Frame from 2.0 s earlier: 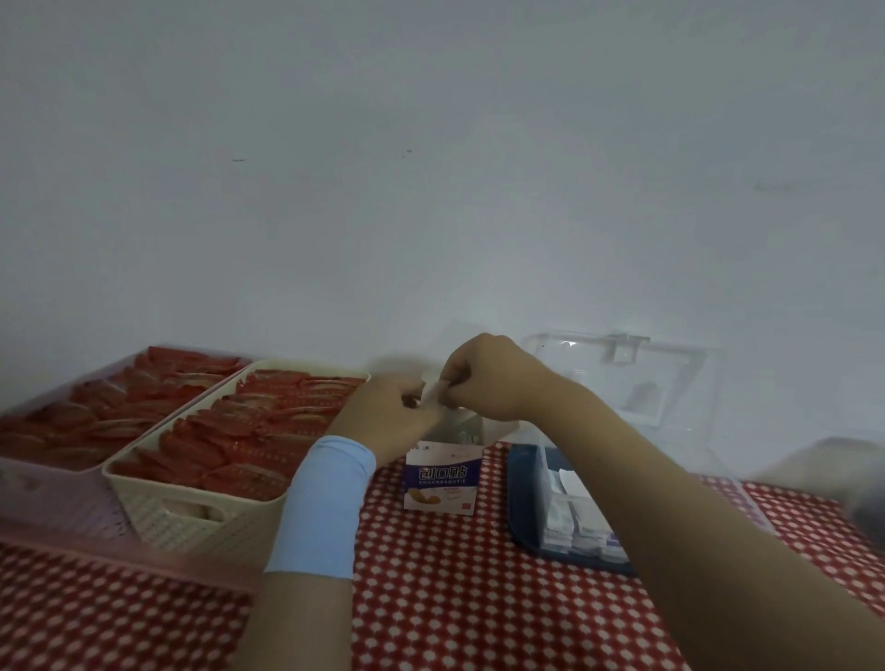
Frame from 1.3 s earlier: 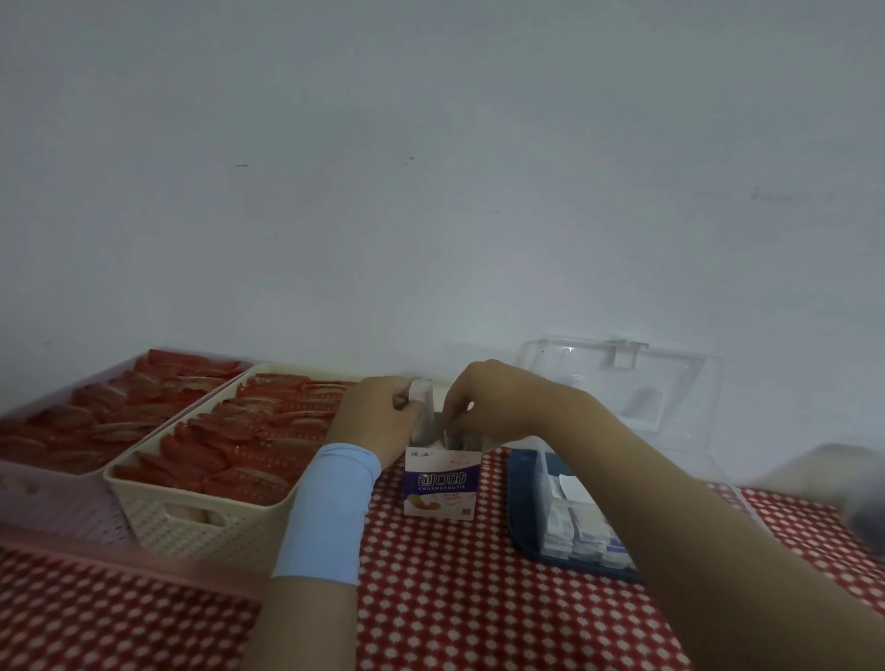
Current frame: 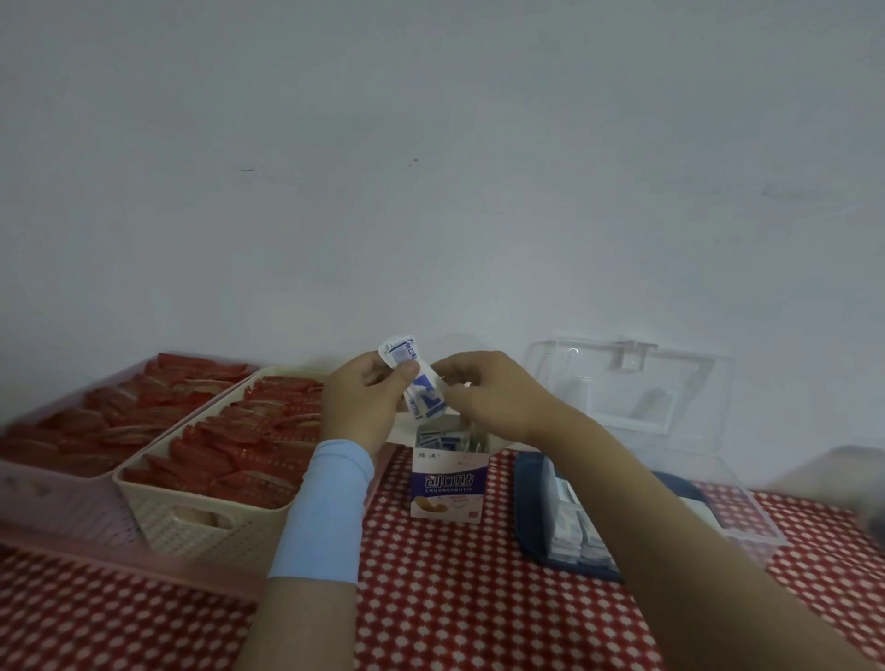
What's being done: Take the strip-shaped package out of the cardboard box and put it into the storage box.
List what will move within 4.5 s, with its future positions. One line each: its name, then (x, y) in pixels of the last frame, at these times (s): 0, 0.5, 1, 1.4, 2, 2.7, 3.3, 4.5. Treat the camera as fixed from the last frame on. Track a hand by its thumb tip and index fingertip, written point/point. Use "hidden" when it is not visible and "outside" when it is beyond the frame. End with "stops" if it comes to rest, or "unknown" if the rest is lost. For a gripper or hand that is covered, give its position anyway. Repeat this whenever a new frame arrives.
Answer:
small stack of wrapped bandage strips: (413, 378) (505, 392) (543, 393) (491, 388) (393, 374) (486, 411) (602, 447) (626, 454)
left hand: (411, 366)/(416, 362) (503, 393)/(502, 393) (528, 377)/(531, 381) (485, 376)/(492, 377) (405, 369)/(393, 375) (476, 401)/(481, 410) (580, 426)/(597, 430) (607, 442)/(621, 442)
right hand: (443, 389)/(423, 380) (500, 406)/(499, 425) (524, 456)/(541, 393) (478, 435)/(492, 395) (418, 426)/(421, 426) (503, 381)/(505, 390) (585, 421)/(596, 391) (621, 416)/(613, 423)

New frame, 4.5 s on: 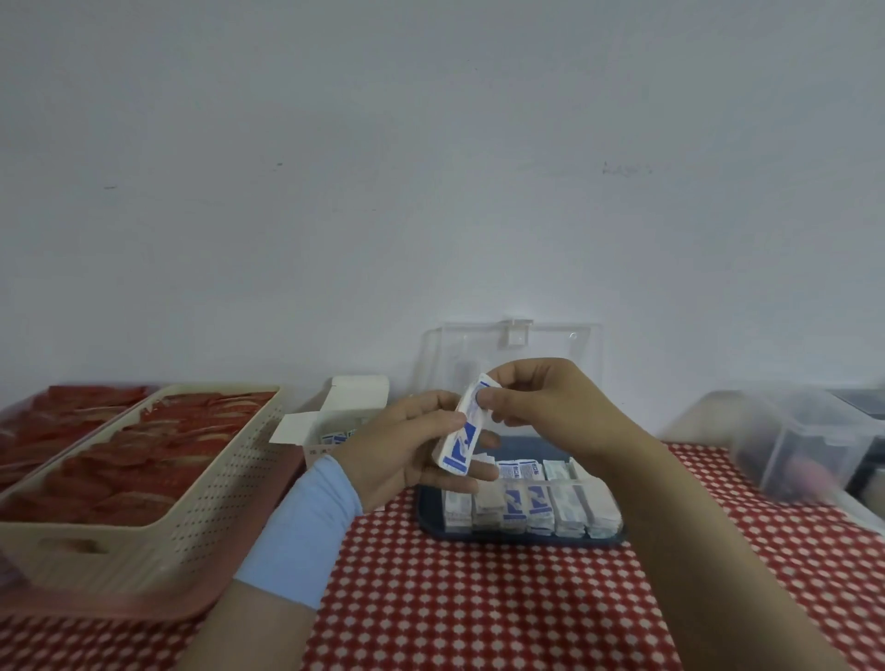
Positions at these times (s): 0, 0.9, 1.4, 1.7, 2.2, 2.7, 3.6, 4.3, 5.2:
small stack of wrapped bandage strips: (466, 425) (513, 462) (513, 480) (517, 494) (516, 496) hidden hidden hidden hidden
small stack of wrapped bandage strips: hidden hidden hidden hidden hidden hidden hidden (323, 404) (274, 357)
left hand: (467, 416)/(484, 414) (505, 507)/(479, 503) (496, 497)/(469, 510) (494, 496)/(475, 505) (494, 485)/(499, 469) (320, 417)/(338, 409) (317, 421)/(335, 403) (324, 387)/(325, 401) (287, 351)/(286, 365)
right hand: (481, 390)/(475, 398) (517, 434)/(519, 445) (509, 464)/(518, 464) (511, 464)/(524, 459) (521, 449)/(530, 457) (380, 395)/(371, 395) (350, 431)/(349, 430) (347, 373)/(336, 359) (337, 383)/(329, 384)

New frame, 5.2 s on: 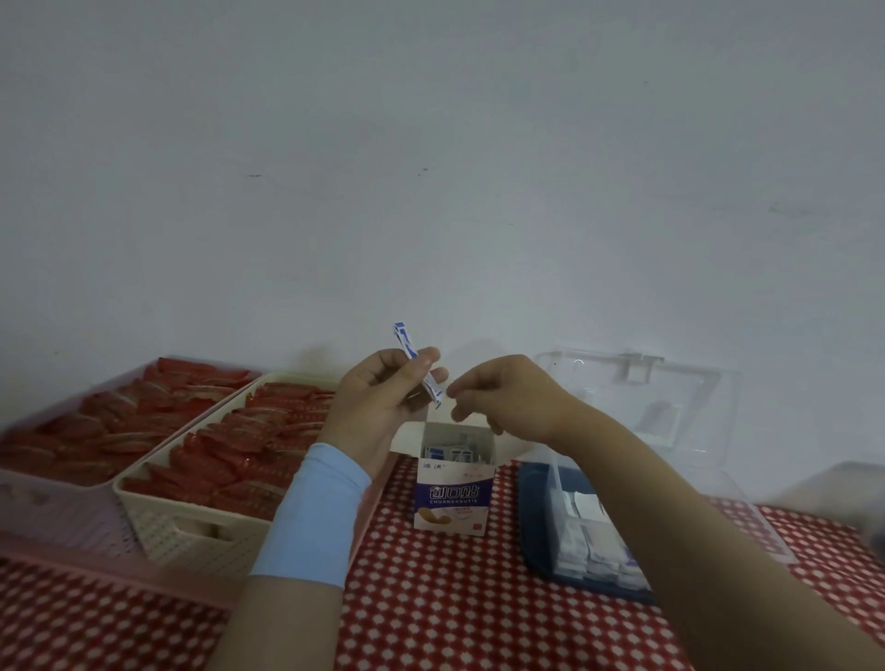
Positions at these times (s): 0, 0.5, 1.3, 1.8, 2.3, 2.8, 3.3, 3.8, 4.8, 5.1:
small stack of wrapped bandage strips: (418, 365) (406, 375) (523, 426) (592, 446) (615, 460) (607, 471) (626, 465) (667, 482) (650, 538) (664, 545)
left hand: (434, 362)/(426, 375) (419, 367)/(409, 376) (530, 408)/(530, 416) (598, 423)/(606, 431) (618, 436)/(638, 442) (618, 439)/(633, 442) (627, 468)/(627, 463) (670, 499)/(642, 507) (670, 573)/(641, 567) (687, 583)/(662, 586)
right hand: (459, 398)/(448, 398) (454, 443)/(446, 444) (539, 386)/(525, 386) (588, 496)/(604, 451) (591, 527)/(617, 466) (630, 436)/(622, 404) (655, 440)/(644, 435) (689, 461)/(681, 464) (652, 509)/(669, 511) (671, 498)/(678, 508)

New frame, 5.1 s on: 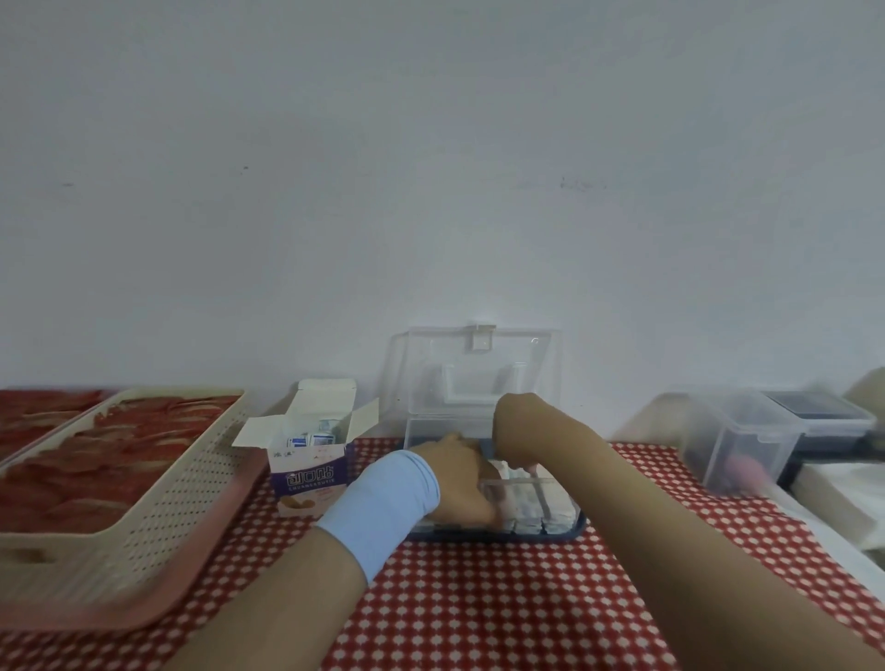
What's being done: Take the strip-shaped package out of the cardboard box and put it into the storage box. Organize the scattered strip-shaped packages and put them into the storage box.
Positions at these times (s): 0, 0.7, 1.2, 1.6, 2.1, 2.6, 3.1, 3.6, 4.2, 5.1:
purple and white cardboard bandage box: (311, 466) (304, 479) (287, 482) (278, 477) (334, 530) (397, 571) (273, 513) (254, 561) (264, 567) (243, 587)
small stack of wrapped bandage strips: (512, 490) (441, 496) hidden hidden hidden hidden hidden hidden hidden hidden
left hand: (505, 517)/(486, 523) (314, 448)/(303, 405) (307, 484)/(297, 427) (308, 482)/(303, 406) (371, 546)/(394, 415) (367, 495)/(435, 443) (291, 524)/(268, 440) (247, 482)/(251, 435) (293, 497)/(295, 449) (267, 490)/(269, 467)
right hand: (513, 448)/(517, 455) (360, 464)/(336, 458) (347, 467)/(355, 474) (334, 437)/(321, 437) (393, 423)/(395, 464) (431, 479)/(432, 470) (384, 439)/(362, 394) (320, 442)/(318, 444) (318, 479)/(375, 405) (316, 478)/(315, 455)

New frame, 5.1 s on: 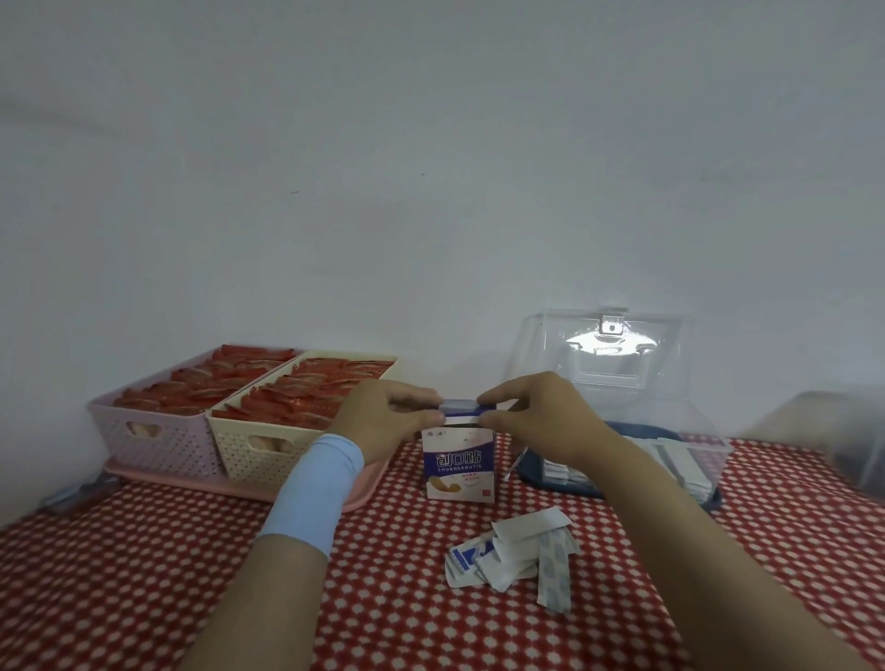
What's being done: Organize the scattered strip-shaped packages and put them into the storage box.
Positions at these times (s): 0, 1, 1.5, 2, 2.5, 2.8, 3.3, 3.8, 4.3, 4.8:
purple and white cardboard bandage box: (459, 457) (447, 433) (477, 454) stops
single wrapped bandage strip: (514, 465) (505, 448) (500, 439) (516, 449) (536, 441) (511, 429) (497, 444) (496, 444) (507, 399) (507, 405)
bunch of white wrapped bandage strips: (541, 545) (541, 545) (541, 545) (541, 545) (541, 545) (541, 545) (549, 557) (539, 474) (537, 420) (553, 416)
left hand: (441, 418)/(442, 400) (440, 422)/(418, 381) (488, 435)/(482, 421) (500, 427)/(501, 436) (501, 412)/(518, 415) (494, 410)/(506, 395) (486, 419)/(480, 407) (502, 437)/(495, 424) (505, 400)/(512, 396) (497, 392)/(494, 380)
right hand: (481, 411)/(477, 396) (510, 472)/(503, 447) (489, 436)/(479, 393) (523, 454)/(521, 458) (534, 434)/(511, 441) (520, 450)/(513, 459) (551, 561)/(512, 501) (536, 476)/(539, 466) (537, 418)/(536, 419) (548, 406)/(548, 406)

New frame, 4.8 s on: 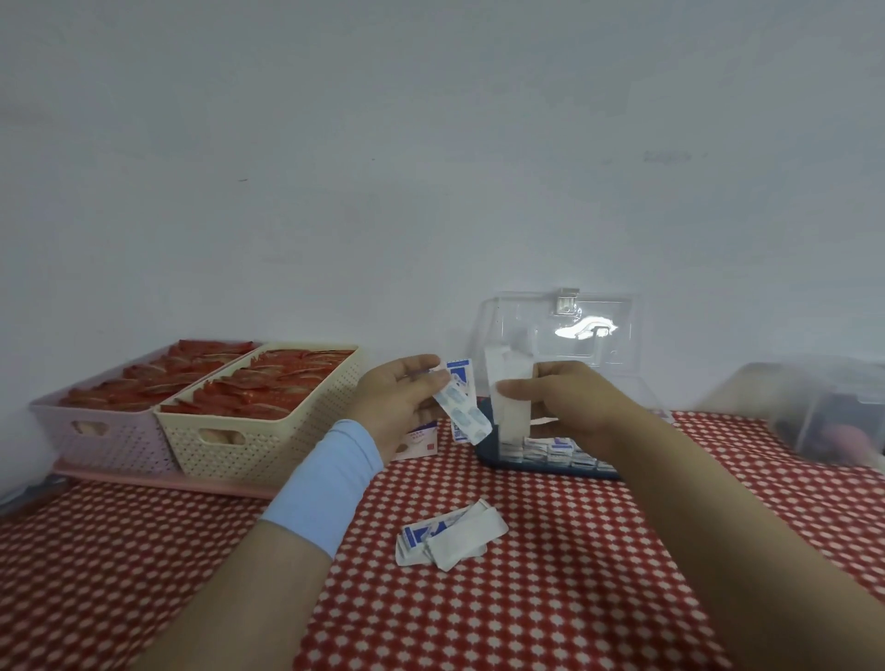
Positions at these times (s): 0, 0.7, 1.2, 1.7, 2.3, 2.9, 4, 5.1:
bunch of white wrapped bandage strips: (502, 396) (494, 393) (482, 400) (467, 370) (472, 402) (469, 428) (468, 391) (519, 409)
left hand: (447, 375)/(444, 363) (470, 378)/(478, 373) (472, 374)/(472, 379) (471, 370)/(470, 362) (474, 376)/(492, 380) (487, 424)/(505, 399) (468, 382)/(487, 372) (513, 413)/(508, 411)
right hand: (497, 387)/(498, 387) (483, 393)/(477, 396) (477, 398)/(475, 424) (480, 360)/(486, 367) (446, 457)/(454, 385) (488, 372)/(479, 376) (441, 435)/(459, 391) (535, 383)/(531, 385)

